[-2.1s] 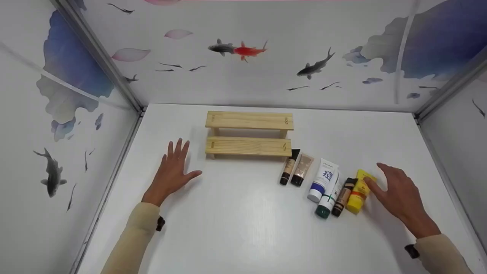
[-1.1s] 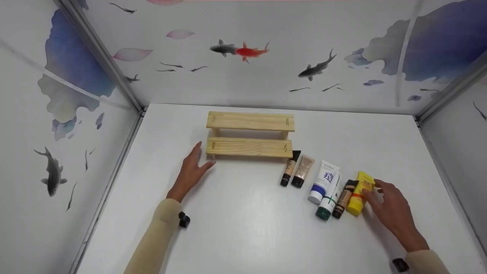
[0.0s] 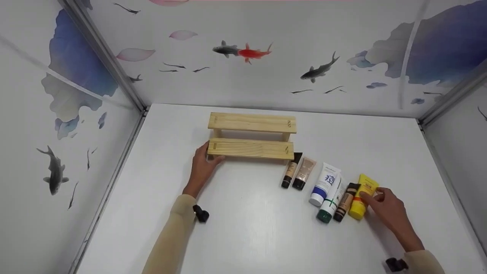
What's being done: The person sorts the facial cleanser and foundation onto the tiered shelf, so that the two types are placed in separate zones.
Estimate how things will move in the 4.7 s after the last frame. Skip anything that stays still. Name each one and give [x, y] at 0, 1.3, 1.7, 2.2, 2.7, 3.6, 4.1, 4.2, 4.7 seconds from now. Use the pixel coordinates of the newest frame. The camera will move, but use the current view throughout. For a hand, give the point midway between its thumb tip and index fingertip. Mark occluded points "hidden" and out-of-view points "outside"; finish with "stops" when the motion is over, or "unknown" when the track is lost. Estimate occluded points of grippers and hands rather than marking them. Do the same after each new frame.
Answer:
yellow facial cleanser tube: [363, 196] [367, 195] [373, 188] [375, 172] [370, 161] [355, 150] [346, 146] [345, 145] [331, 140]
right hand: [373, 191] [373, 192] [380, 185] [379, 170] [374, 160] [359, 149] [351, 145] [349, 144] [334, 140]

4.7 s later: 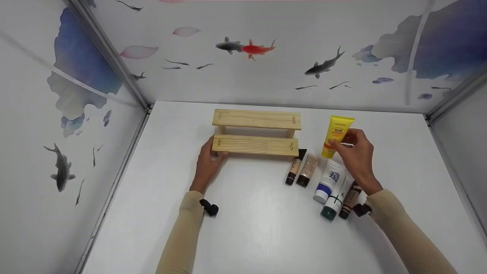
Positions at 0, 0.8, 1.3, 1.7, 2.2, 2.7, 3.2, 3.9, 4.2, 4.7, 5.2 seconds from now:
yellow facial cleanser tube: [336, 136] [320, 130] [310, 127] [301, 126] [286, 130] [269, 132] [257, 131] [242, 133] [238, 128] [232, 114] [226, 107]
right hand: [339, 136] [322, 130] [313, 126] [304, 126] [289, 129] [272, 131] [260, 130] [247, 132] [241, 128] [235, 114] [230, 106]

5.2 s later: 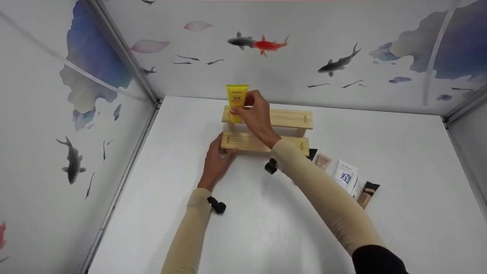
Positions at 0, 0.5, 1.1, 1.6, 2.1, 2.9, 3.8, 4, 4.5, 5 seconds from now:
pale pink foundation tube with black cap: [322, 162] [322, 162] [322, 162] [322, 162] [322, 162] [322, 162] [322, 162] [322, 162] [322, 162] [340, 174]
right hand: [240, 103] [239, 99] [240, 102] [258, 110] [283, 118] [313, 130] [342, 142] [340, 146] [328, 158] [325, 162]

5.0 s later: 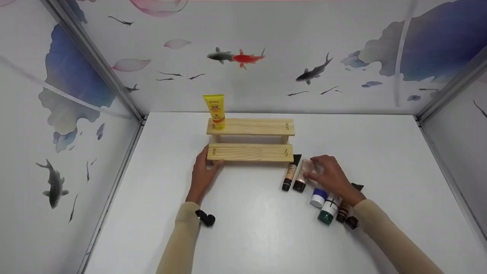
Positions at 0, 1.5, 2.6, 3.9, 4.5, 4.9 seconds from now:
pale pink foundation tube with black cap: [303, 175] [308, 170] [321, 156] [301, 153] [287, 156] [277, 156]
right hand: [310, 167] [317, 160] [331, 144] [311, 141] [296, 143] [283, 144]

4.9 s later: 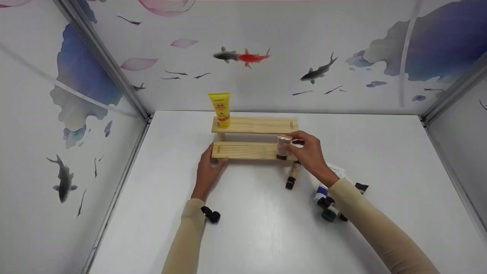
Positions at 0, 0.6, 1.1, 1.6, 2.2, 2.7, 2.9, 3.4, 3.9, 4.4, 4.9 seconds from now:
pale pink foundation tube with black cap: [283, 148] [268, 147] [259, 145] [251, 145] [241, 144] [233, 144] [228, 143] [221, 143] stops
right hand: [287, 142] [272, 142] [263, 139] [254, 140] [243, 138] [235, 138] [231, 137] [223, 137] [224, 136] [226, 139] [241, 138]

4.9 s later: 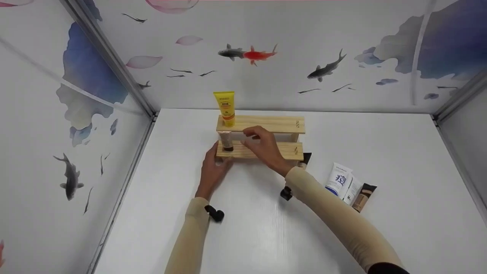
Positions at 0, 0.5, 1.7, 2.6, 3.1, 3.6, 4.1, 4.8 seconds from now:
right hand: [246, 137] [257, 140] [309, 152] [339, 158] [347, 162] [353, 169] [354, 177] [354, 183]

